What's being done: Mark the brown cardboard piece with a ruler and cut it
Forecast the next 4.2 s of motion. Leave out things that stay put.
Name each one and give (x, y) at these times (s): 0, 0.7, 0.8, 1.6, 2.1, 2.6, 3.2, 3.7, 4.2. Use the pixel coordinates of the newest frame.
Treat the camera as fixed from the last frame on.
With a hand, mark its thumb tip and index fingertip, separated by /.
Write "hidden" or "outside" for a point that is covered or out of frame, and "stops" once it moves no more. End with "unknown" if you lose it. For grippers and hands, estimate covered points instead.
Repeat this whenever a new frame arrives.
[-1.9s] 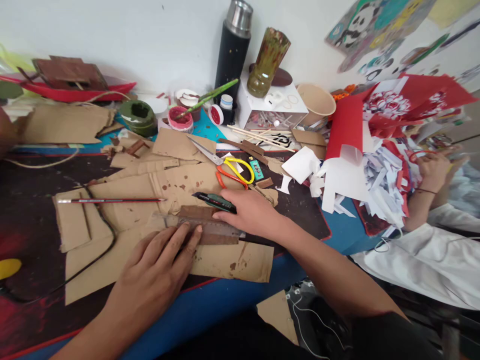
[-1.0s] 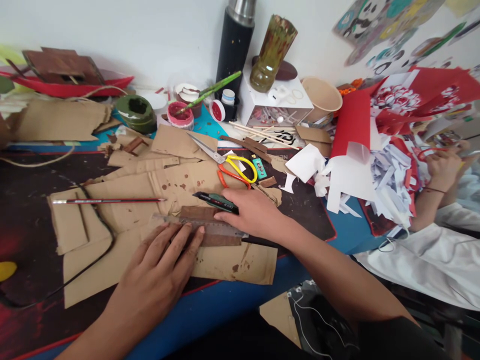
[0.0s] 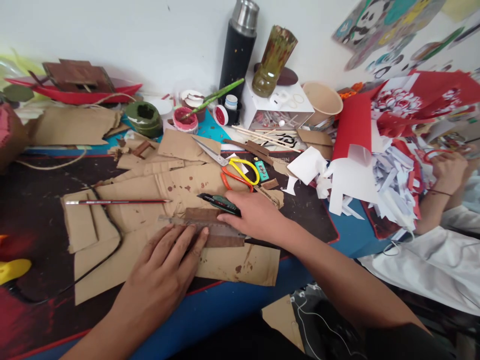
black and green utility knife: (221, 204) (221, 204) (221, 203) (226, 206) (219, 216) (216, 219) (211, 219) stops
right hand: (218, 216)/(227, 209) (217, 216)/(225, 208) (217, 216)/(225, 208) (225, 216)/(228, 214) (222, 224)/(211, 212) (222, 227)/(223, 222) (227, 224)/(224, 222) (230, 226)/(226, 224) (226, 225)/(224, 225)

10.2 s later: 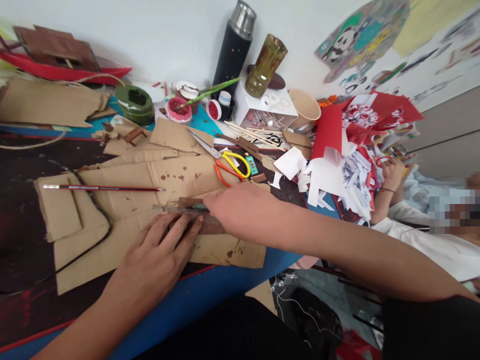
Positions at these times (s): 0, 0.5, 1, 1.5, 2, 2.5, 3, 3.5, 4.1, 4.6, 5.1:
black and green utility knife: (201, 207) (200, 207) (199, 208) (204, 207) (198, 208) (198, 208) (216, 203) (210, 199) (209, 198) (207, 191) (223, 182)
metal ruler: (197, 214) (198, 213) (197, 214) (198, 213) (198, 214) (197, 214) (202, 217) (195, 224) (192, 229) (192, 228) (195, 225)
dark brown cardboard piece: (205, 217) (205, 217) (205, 217) (205, 217) (205, 217) (205, 217) (205, 217) (205, 217) (202, 219) (200, 216) (194, 206)
left hand: (182, 244)/(201, 218) (181, 245)/(200, 219) (183, 244)/(199, 218) (184, 244)/(200, 218) (182, 245)/(201, 219) (182, 243)/(199, 218) (183, 244)/(199, 220) (178, 239)/(191, 224) (178, 240)/(184, 214) (187, 233)/(188, 200) (178, 231)/(174, 200)
right hand: (213, 210)/(215, 212) (219, 210)/(217, 212) (216, 213)/(213, 215) (221, 211)/(219, 214) (217, 210)/(216, 214) (218, 210)/(215, 214) (220, 211)/(215, 204) (214, 210)/(219, 200) (214, 210)/(218, 199) (209, 203)/(214, 194) (217, 191)/(219, 182)

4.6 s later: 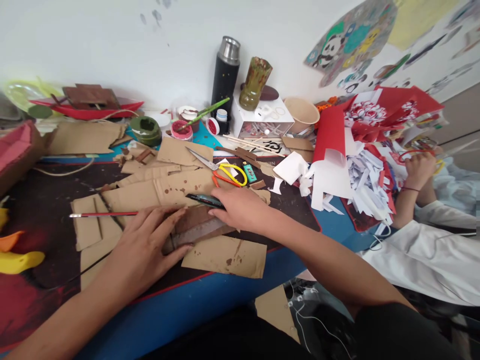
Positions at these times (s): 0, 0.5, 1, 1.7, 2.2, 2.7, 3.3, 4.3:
black and green utility knife: (208, 200) (221, 190) (224, 189) (216, 182) (198, 178) (209, 197) (202, 190) (200, 192)
metal ruler: (193, 234) (194, 231) (198, 229) (206, 231) (206, 233) (200, 234) (193, 232) (181, 225)
dark brown cardboard piece: (200, 223) (194, 214) (196, 210) (203, 208) (193, 210) (194, 210) (189, 203) (188, 204)
left hand: (188, 239)/(189, 209) (179, 237)/(176, 209) (182, 237)/(177, 208) (176, 253)/(187, 234) (176, 251)/(185, 236) (178, 249)/(186, 236) (176, 245)/(183, 230) (165, 232)/(175, 221)
right hand: (210, 211)/(214, 202) (215, 199)/(218, 191) (220, 202)/(227, 200) (220, 192)/(219, 183) (197, 189)/(199, 181) (206, 210)/(214, 200) (200, 203)/(207, 190) (197, 203)/(207, 196)

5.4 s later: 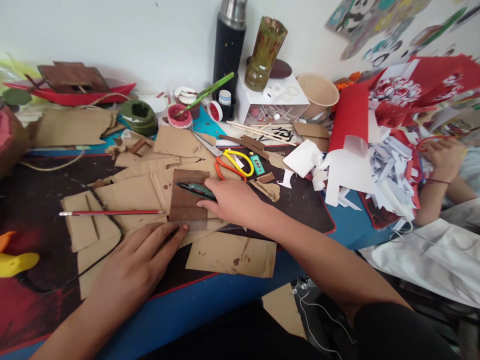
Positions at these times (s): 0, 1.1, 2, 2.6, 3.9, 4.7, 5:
black and green utility knife: (198, 190) (197, 191) (198, 191) (211, 202) (203, 217) (199, 219) (198, 219)
left hand: (164, 250)/(190, 227) (167, 246)/(192, 223) (169, 247)/(187, 227) (167, 246)/(189, 227) (170, 244)/(192, 223) stops
right hand: (197, 203)/(207, 192) (198, 203)/(206, 192) (198, 202)/(207, 192) (208, 213)/(214, 207) (209, 223)/(214, 218) (210, 221)/(210, 220) (215, 222)/(211, 221)

